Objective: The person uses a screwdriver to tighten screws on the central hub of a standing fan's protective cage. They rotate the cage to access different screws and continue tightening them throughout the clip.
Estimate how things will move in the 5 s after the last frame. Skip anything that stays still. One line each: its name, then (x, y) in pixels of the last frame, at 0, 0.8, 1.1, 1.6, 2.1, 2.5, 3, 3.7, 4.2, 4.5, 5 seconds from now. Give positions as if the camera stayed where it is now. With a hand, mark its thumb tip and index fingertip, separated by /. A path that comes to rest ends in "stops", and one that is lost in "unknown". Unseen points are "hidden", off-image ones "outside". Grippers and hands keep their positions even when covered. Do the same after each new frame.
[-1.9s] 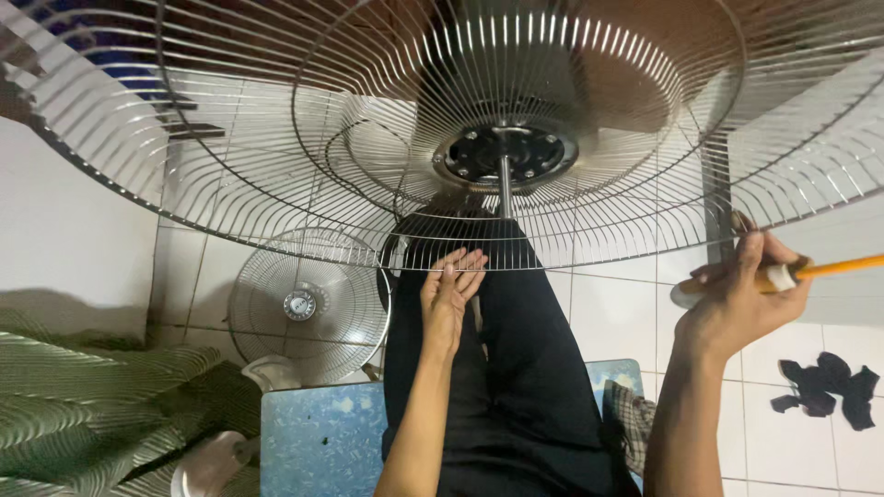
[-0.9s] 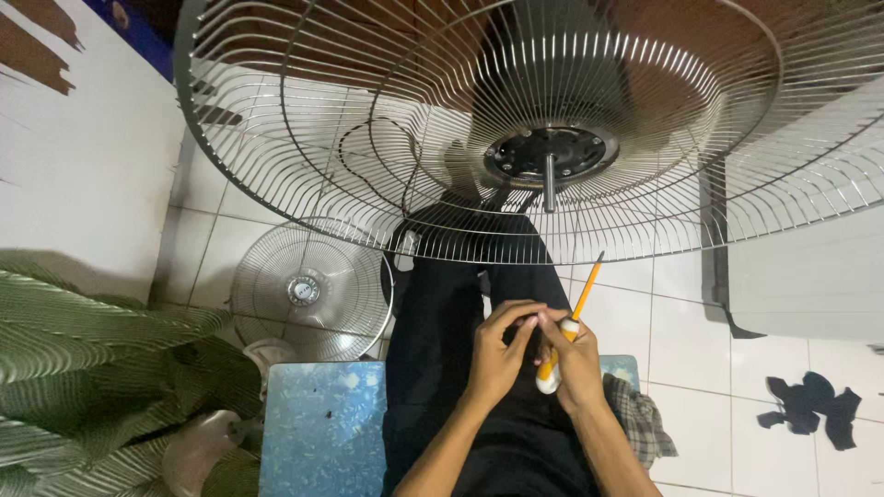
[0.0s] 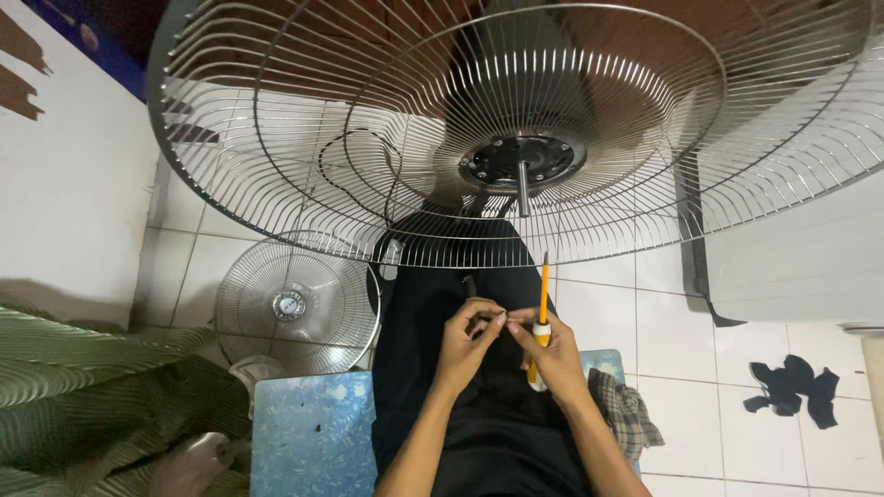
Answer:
standing fan with wire cage: (522, 146) (522, 146) (522, 146) (522, 146) (522, 146) (522, 146) (508, 153) (498, 150) (492, 155) (496, 152) (506, 149)
orange and white screwdriver: (543, 323) (541, 303) (543, 304) (531, 316) (542, 311) (548, 300) (604, 271) (560, 228) (540, 223) (544, 212) (555, 202)
left hand: (503, 318)/(502, 312) (505, 309)/(512, 309) (508, 307)/(511, 296) (496, 312)/(501, 310) (504, 310)/(510, 309) (475, 296)/(477, 291) (383, 264)/(368, 246) (395, 265)/(402, 251) (405, 272)/(412, 259) (410, 275)/(416, 261) (418, 280)/(423, 264)
right hand: (512, 327)/(512, 319) (514, 311)/(513, 308) (515, 308)/(517, 305) (507, 325)/(508, 313) (512, 320)/(513, 314) (517, 315)/(522, 310) (551, 271)/(562, 266) (509, 215)/(525, 208) (493, 207)/(503, 199) (495, 203)/(502, 197) (507, 198)/(516, 194)

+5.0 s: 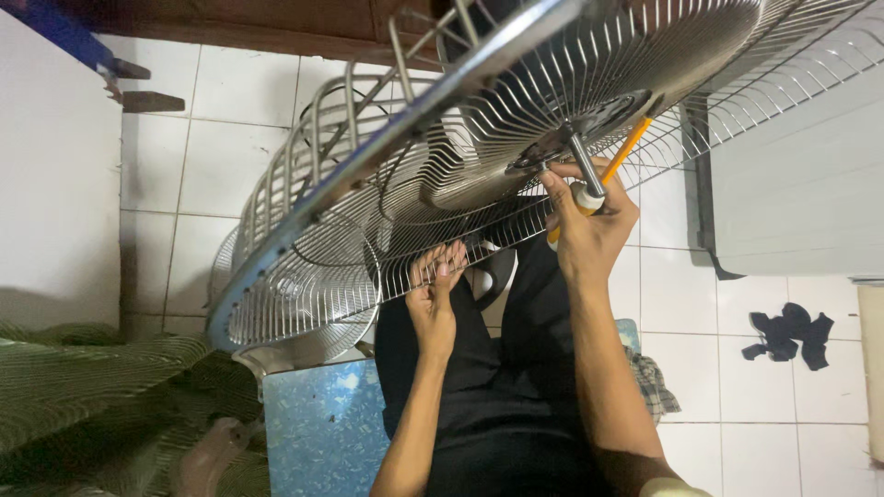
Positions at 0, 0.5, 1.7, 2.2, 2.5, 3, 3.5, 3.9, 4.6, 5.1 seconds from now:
standing fan with wire cage: (555, 127) (564, 124) (542, 118) (561, 110) (551, 109) (544, 115) (538, 117) (544, 126) (518, 126) (520, 128)
orange and white screwdriver: (602, 181) (609, 183) (591, 166) (600, 176) (597, 172) (582, 192) (589, 182) (604, 177) (589, 179) (591, 182)
left hand: (443, 266)/(445, 246) (352, 280)/(350, 259) (341, 260)/(339, 246) (339, 202)/(362, 187) (363, 104)/(398, 87) (387, 69)/(430, 55) (447, 110)/(442, 74) (456, 130)/(444, 89) (488, 169)/(468, 132) (495, 178)/(469, 138)
right hand: (547, 178)/(555, 172) (560, 178)/(564, 175) (543, 165)/(549, 159) (553, 162)/(551, 160) (550, 159)/(552, 161) (551, 179)/(552, 159) (542, 172)/(549, 165) (548, 170)/(559, 166) (538, 180)/(548, 173) (539, 182)/(549, 175)

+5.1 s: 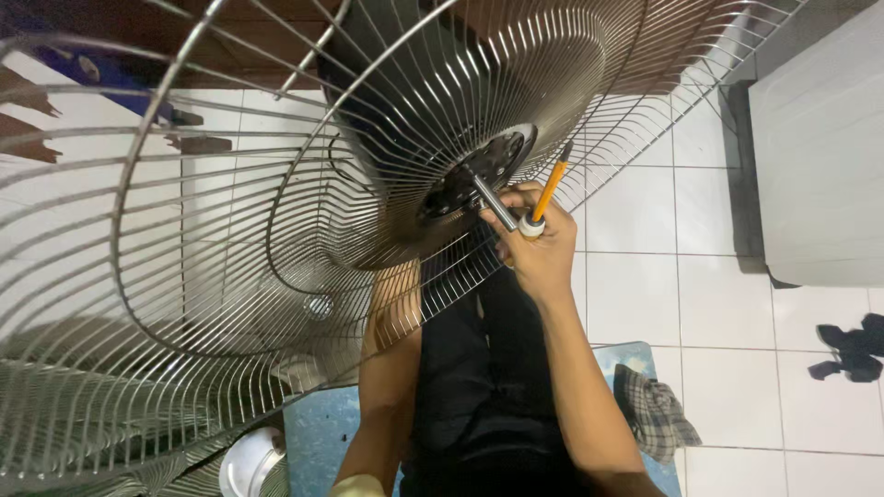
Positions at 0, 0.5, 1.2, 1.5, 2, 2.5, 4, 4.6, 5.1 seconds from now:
standing fan with wire cage: (466, 163) (471, 169) (462, 176) (474, 169) (455, 153) (458, 153) (453, 133) (462, 141) (462, 139)
orange and white screwdriver: (537, 214) (545, 214) (662, 226) (618, 230) (625, 251) (625, 253) (615, 238) (621, 258) (621, 264)
left hand: (469, 206)/(445, 167) (471, 229)/(434, 162) (352, 412)/(357, 326) (356, 335)/(373, 317) (299, 307)/(327, 295) (303, 303)/(333, 294) (295, 278)/(315, 268) (303, 284)/(325, 266) (304, 285)/(325, 270)
right hand: (485, 216)/(495, 209) (490, 216)/(501, 210) (639, 204)/(631, 197) (597, 215)/(590, 208) (596, 240)/(594, 247) (596, 239)/(593, 248) (588, 224)/(586, 230) (591, 245)/(591, 257) (590, 253)/(588, 258)

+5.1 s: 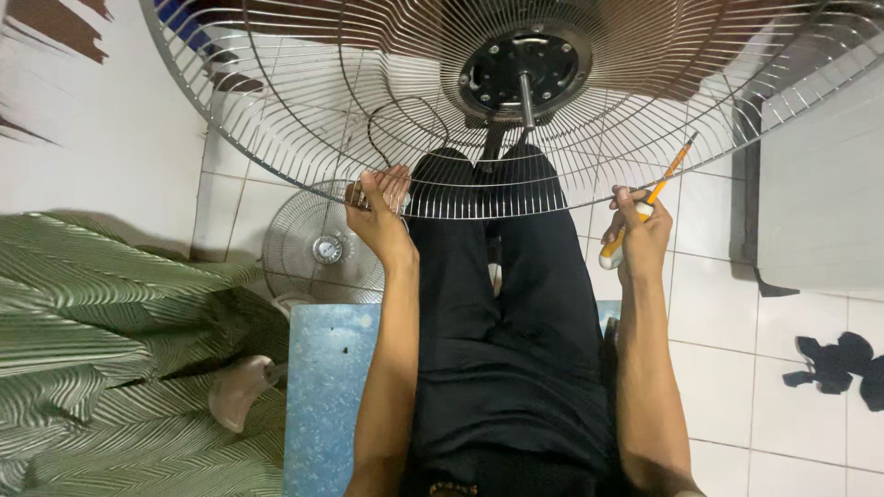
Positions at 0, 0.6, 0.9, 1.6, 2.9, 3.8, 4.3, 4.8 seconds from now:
standing fan with wire cage: (522, 72) (524, 91) (523, 98) (492, 104) outside outside outside outside
orange and white screwdriver: (648, 203) (647, 214) (651, 217) (648, 180) (533, 146) (554, 143) (580, 88) (572, 82)
small metal screw: hidden hidden hidden hidden (490, 137) (511, 125) (540, 66) (533, 61)
left hand: (364, 174)/(379, 175) (360, 173)/(371, 174) (363, 180)/(370, 174) (371, 141)/(381, 140) (488, 153)/(492, 149) (509, 131)/(514, 135) (473, 120)/(477, 123) (473, 152)/(444, 150)
right hand: (621, 190)/(617, 198) (619, 199)/(616, 208) (616, 205)/(622, 197) (622, 163)/(623, 155) (494, 145)/(494, 140) (516, 139)/(519, 136) (538, 76)/(545, 77) (530, 67)/(538, 67)

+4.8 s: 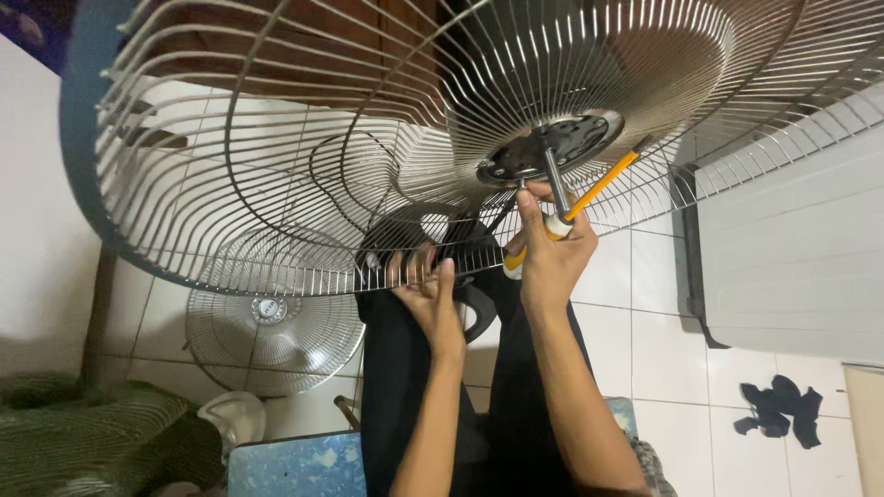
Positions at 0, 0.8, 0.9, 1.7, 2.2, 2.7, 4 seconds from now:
standing fan with wire cage: (541, 141) (533, 139) (534, 141) (524, 133) (538, 131) (541, 133) (517, 137)
left hand: (445, 264)/(408, 254) (436, 249)/(442, 236) (436, 249)/(442, 236) (386, 302)/(386, 247) (434, 169)/(463, 156) (490, 193)/(496, 169) (468, 213)/(475, 152)
right hand: (520, 196)/(526, 189) (514, 192)/(524, 186) (514, 192)/(524, 187) (522, 190)/(525, 183) (520, 190)/(523, 185) (526, 187)/(528, 179) (531, 177)/(539, 164)

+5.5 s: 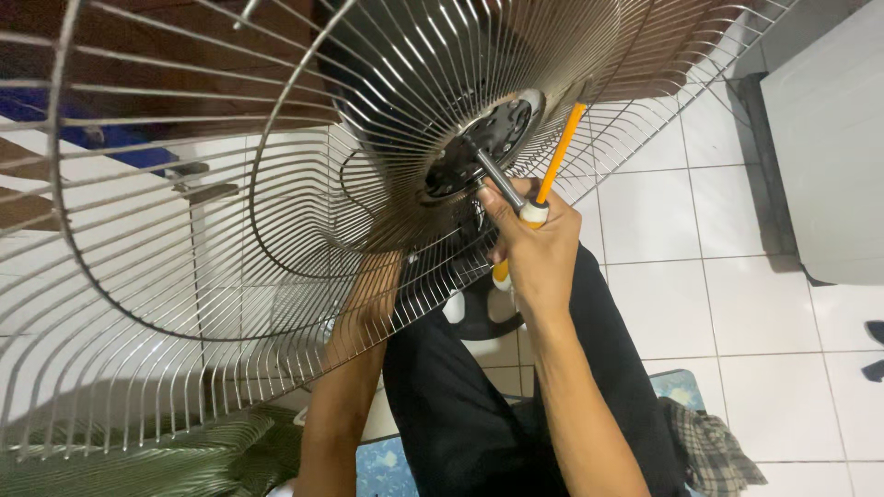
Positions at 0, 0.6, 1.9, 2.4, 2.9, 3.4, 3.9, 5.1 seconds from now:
standing fan with wire cage: (472, 141) (468, 144) (473, 136) (473, 154) (477, 163) (468, 176) (449, 182) (454, 148)
orange and white screwdriver: (539, 202) (535, 210) (551, 245) (556, 229) (560, 227) (559, 222) (563, 220) (579, 237)
left hand: (453, 198)/(456, 160) (448, 197)/(453, 162) (444, 221)/(452, 197) (458, 198)/(462, 172) (454, 215)/(458, 194) (453, 218)/(457, 198) (450, 232)/(455, 214) (440, 255)/(424, 226)
right hand: (484, 195)/(489, 188) (487, 190)/(491, 181) (552, 226)/(540, 232) (557, 210)/(543, 215) (559, 207)/(543, 213) (557, 210)/(544, 208) (559, 204)/(545, 204) (575, 214)/(565, 228)

